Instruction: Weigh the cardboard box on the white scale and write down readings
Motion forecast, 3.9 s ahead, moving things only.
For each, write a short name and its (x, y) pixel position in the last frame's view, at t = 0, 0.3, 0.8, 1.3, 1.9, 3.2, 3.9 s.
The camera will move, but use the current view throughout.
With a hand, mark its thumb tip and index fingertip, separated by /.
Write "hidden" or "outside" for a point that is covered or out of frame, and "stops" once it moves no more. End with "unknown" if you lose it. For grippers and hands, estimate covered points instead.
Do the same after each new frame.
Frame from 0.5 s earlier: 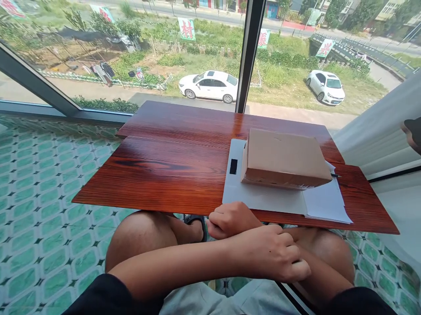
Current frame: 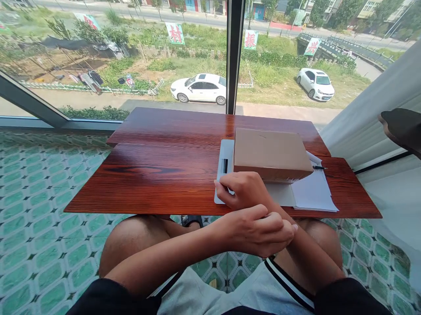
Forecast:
brown cardboard box: (271, 155) (271, 155) (271, 155) (268, 156) (267, 155) (262, 146) (224, 134)
left hand: (282, 238)/(286, 230) (273, 203)/(291, 190) (236, 153)/(230, 122) (252, 166)/(231, 138) (252, 176)/(230, 137) (243, 169)/(227, 131) (201, 132)/(187, 112)
right hand: (216, 184)/(229, 195) (276, 139)/(274, 154) (296, 132)/(301, 127) (297, 135)/(294, 148) (295, 140)/(295, 159) (304, 130)/(294, 142) (267, 136)/(263, 140)

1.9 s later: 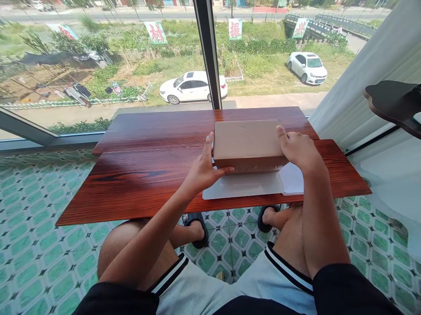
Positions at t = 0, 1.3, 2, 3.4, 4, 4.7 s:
brown cardboard box: (249, 145) (241, 136) (196, 129) (158, 145) (159, 149) (161, 155)
left hand: (235, 169)/(210, 132) (224, 162)/(204, 126) (167, 129)/(154, 111) (110, 136)/(119, 129) (118, 140)/(121, 135) (128, 144)/(121, 139)
right hand: (275, 126)/(280, 146) (279, 115)/(275, 129) (238, 125)/(242, 130) (191, 178)/(199, 150) (188, 179)/(197, 149) (183, 185)/(196, 146)

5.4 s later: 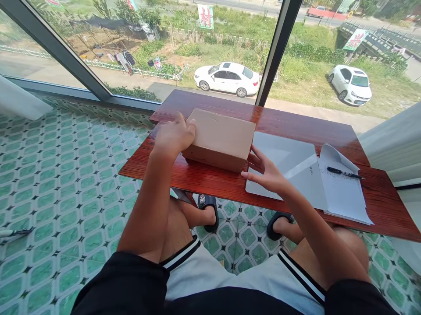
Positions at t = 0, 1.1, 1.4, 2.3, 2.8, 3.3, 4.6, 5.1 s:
black pen: (343, 172) (343, 172) (343, 172) (343, 172) (338, 172) (340, 170) (392, 182) (390, 181)
left hand: (194, 121)/(184, 121) (290, 173)/(289, 181) (308, 203)/(311, 210) (363, 238)/(357, 235) (363, 222)/(359, 217) (358, 227)/(359, 217) stops
right hand: (242, 174)/(247, 140) (275, 181)/(270, 190) (288, 187)/(285, 196) (363, 171)/(355, 170) (348, 174)/(346, 169) (351, 174)/(348, 173) (362, 170)/(364, 179) (362, 170)/(363, 180)

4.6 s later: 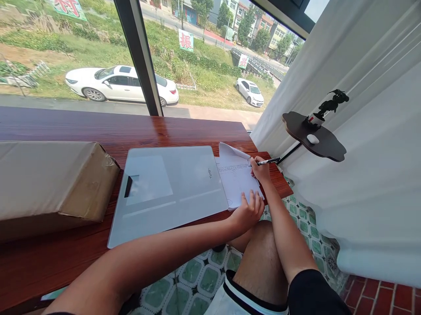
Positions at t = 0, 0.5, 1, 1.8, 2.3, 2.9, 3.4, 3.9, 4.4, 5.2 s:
black pen: (266, 162) (265, 162) (266, 162) (266, 161) (266, 161) (240, 158) (238, 159) (238, 164) stops
left hand: (260, 209)/(261, 199) (259, 209)/(261, 199) (259, 209)/(261, 199) (259, 208)/(261, 199) (259, 208)/(261, 199) (258, 208)/(261, 198) (256, 210)/(260, 198) (256, 215)/(258, 201) (240, 231)/(248, 220) outside/(11, 180)
right hand: (251, 158)/(255, 165) (251, 158)/(254, 166) (253, 158)/(254, 165) (252, 159)/(254, 166) (252, 158)/(254, 165) (247, 160)/(249, 157) (246, 163)/(246, 158) (247, 156)/(246, 158) (244, 154)/(241, 158) (215, 160)/(216, 165)

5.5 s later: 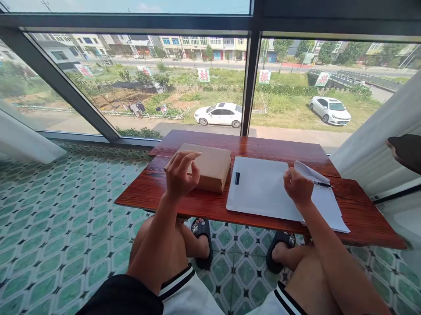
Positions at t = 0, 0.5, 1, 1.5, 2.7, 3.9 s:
brown cardboard box: (203, 167) (203, 167) (203, 167) (201, 166) (208, 158) (268, 163)
left hand: (194, 164)/(202, 155) (168, 157)/(173, 148) (173, 160)/(172, 154) (175, 160)/(174, 157) (180, 156)/(176, 148) (235, 171)/(236, 156)
right hand: (288, 172)/(288, 178) (255, 172)/(258, 169) (219, 190)/(226, 165) (216, 188)/(222, 167) (228, 177)/(238, 157) (308, 158)/(299, 164)

